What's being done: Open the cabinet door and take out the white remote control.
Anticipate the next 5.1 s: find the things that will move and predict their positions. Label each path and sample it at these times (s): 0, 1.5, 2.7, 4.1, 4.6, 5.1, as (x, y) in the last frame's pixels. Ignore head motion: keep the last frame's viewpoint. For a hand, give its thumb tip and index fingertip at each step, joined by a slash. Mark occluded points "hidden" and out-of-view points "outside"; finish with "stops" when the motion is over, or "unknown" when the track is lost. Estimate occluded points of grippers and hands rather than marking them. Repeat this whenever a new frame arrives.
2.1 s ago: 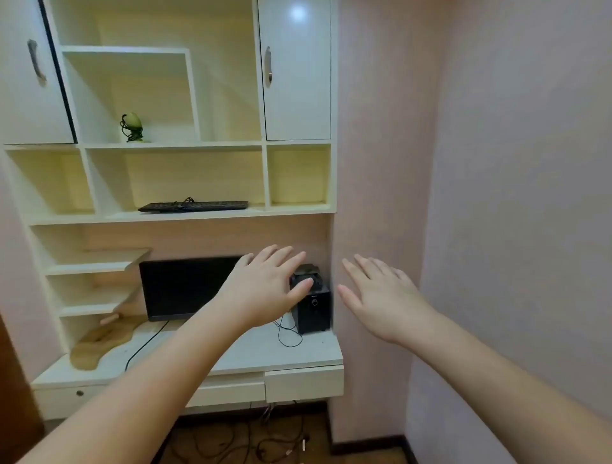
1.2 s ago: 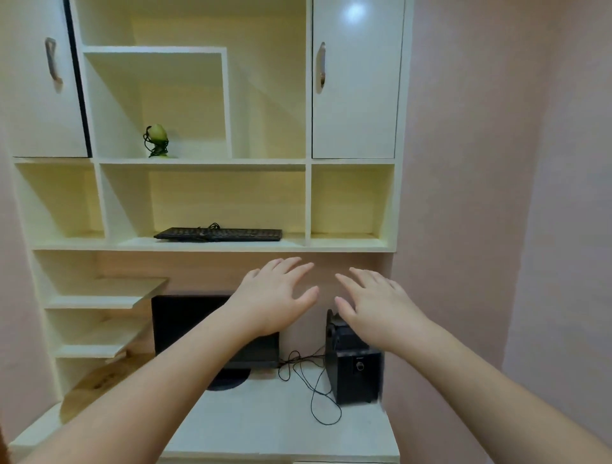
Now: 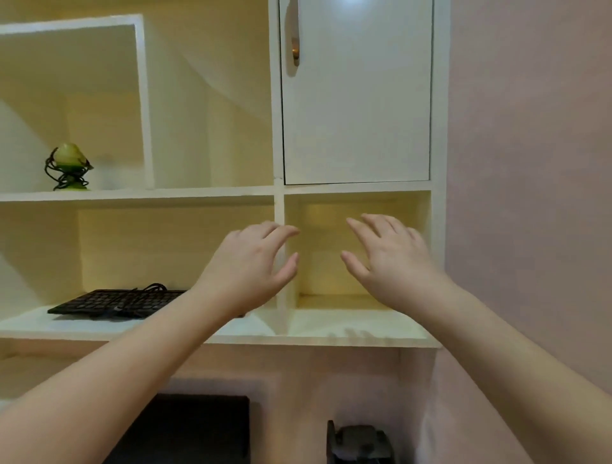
white cabinet door with metal handle: (357, 86) (370, 52) outside outside stops
left hand: (298, 254)/(297, 233) (279, 125)/(276, 105) (391, 119)/(390, 81) (346, 194)/(355, 163) (328, 202)/(336, 167) (344, 198)/(351, 166)
right hand: (342, 248)/(349, 214) (308, 64)/(291, 29) (357, 47)/outside (437, 145)/(412, 133) (382, 173)/(365, 156) (387, 170)/(376, 160)

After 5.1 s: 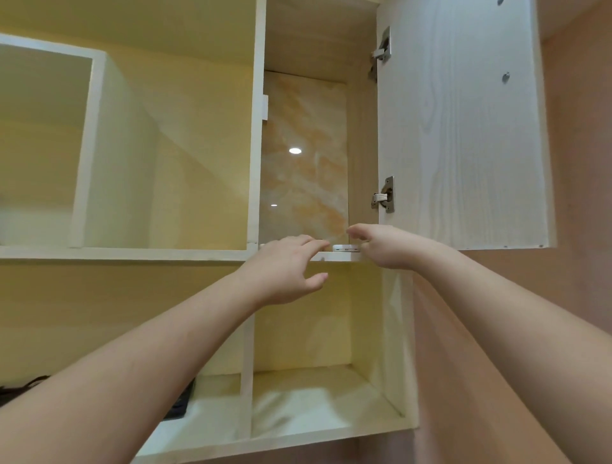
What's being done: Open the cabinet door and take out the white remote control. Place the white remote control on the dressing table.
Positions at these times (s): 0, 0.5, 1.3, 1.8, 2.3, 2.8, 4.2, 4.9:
white remote control with red face: (346, 248) (346, 248) (343, 245) (332, 242) (328, 239) (302, 233) (489, 416) hidden
left hand: (330, 269)/(333, 236) (338, 262)/(332, 240) (350, 250)/(335, 251) (334, 247)/(326, 237) (338, 242)/(315, 230) (293, 225)/(282, 218) (461, 456)/(446, 416) unknown
right hand: (364, 241)/(349, 230) (359, 242)/(342, 232) (376, 238)/(357, 210) (369, 245)/(342, 231) (365, 245)/(340, 229) (336, 225)/(335, 224) outside/(539, 421) unknown

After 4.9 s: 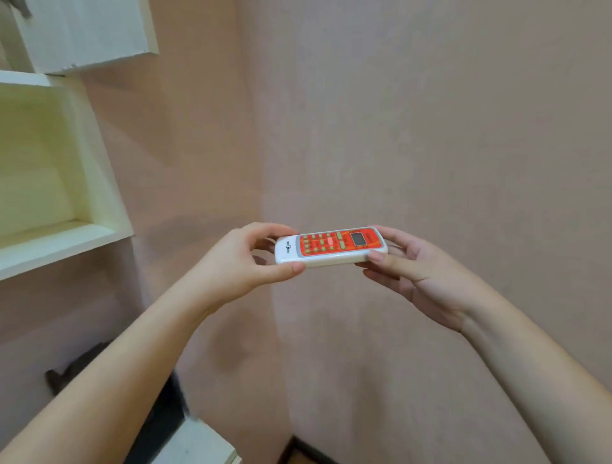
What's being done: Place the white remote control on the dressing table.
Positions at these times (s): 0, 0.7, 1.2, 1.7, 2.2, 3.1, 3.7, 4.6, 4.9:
white remote control with red face: (330, 245) (535, 356) outside hidden hidden hidden hidden hidden hidden
left hand: (303, 266)/(301, 235) (480, 367)/(496, 321) outside unknown
right hand: (372, 258)/(359, 234) (594, 416)/(604, 366) unknown

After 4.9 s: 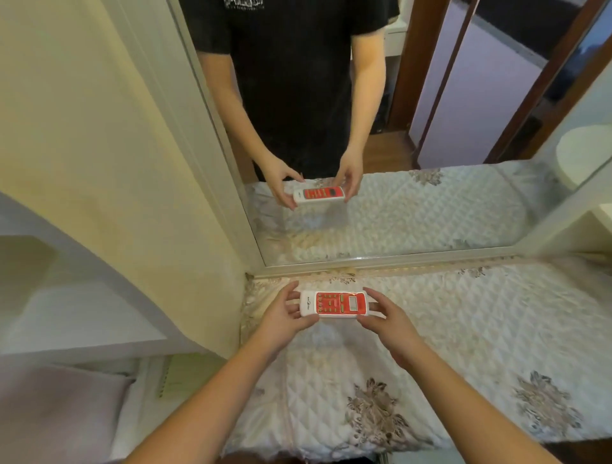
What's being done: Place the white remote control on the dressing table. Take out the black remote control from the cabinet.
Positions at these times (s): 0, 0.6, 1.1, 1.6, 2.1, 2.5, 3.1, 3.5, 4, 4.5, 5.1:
left hand: (315, 320)/(298, 283) (312, 303)/(301, 292) (312, 306)/(298, 293) (314, 304)/(299, 292) (309, 329)/(297, 306) (296, 364)/(278, 342) outside outside unknown
right hand: (358, 315)/(361, 288) (358, 302)/(346, 293) (360, 300)/(358, 290) (362, 299)/(361, 289) (352, 313)/(348, 302) (322, 334)/(317, 311) outside/(234, 449) outside unknown

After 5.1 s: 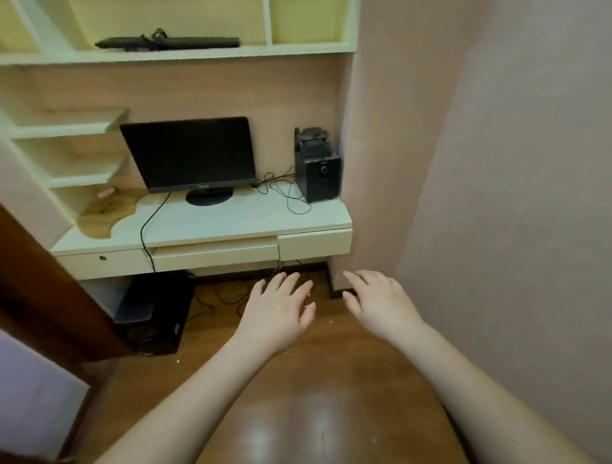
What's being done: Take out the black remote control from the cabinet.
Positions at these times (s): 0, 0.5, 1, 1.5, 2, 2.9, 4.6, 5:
left hand: (315, 299)/(312, 274) (272, 211)/(273, 191) (308, 108)/(301, 105) (292, 33)/(291, 19) outside outside outside outside
right hand: (345, 290)/(344, 267) (294, 207)/(298, 192) (331, 124)/(333, 112) (308, 39)/(308, 19) outside outside outside outside

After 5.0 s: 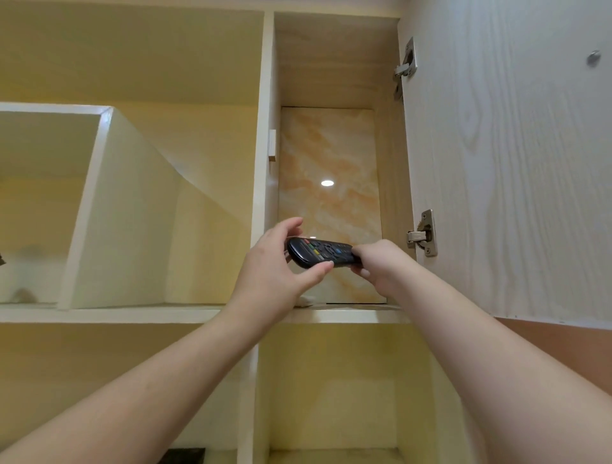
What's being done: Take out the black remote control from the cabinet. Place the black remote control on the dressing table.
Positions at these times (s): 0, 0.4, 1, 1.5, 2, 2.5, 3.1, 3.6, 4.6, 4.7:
black remote control: (323, 253) (317, 245) (305, 345) outside hidden hidden hidden hidden hidden hidden
left hand: (331, 264)/(304, 217) (320, 255)/(300, 229) (279, 389)/(269, 337) outside unknown
right hand: (354, 257)/(349, 253) (362, 254)/(350, 254) (385, 338)/(370, 334) outside unknown

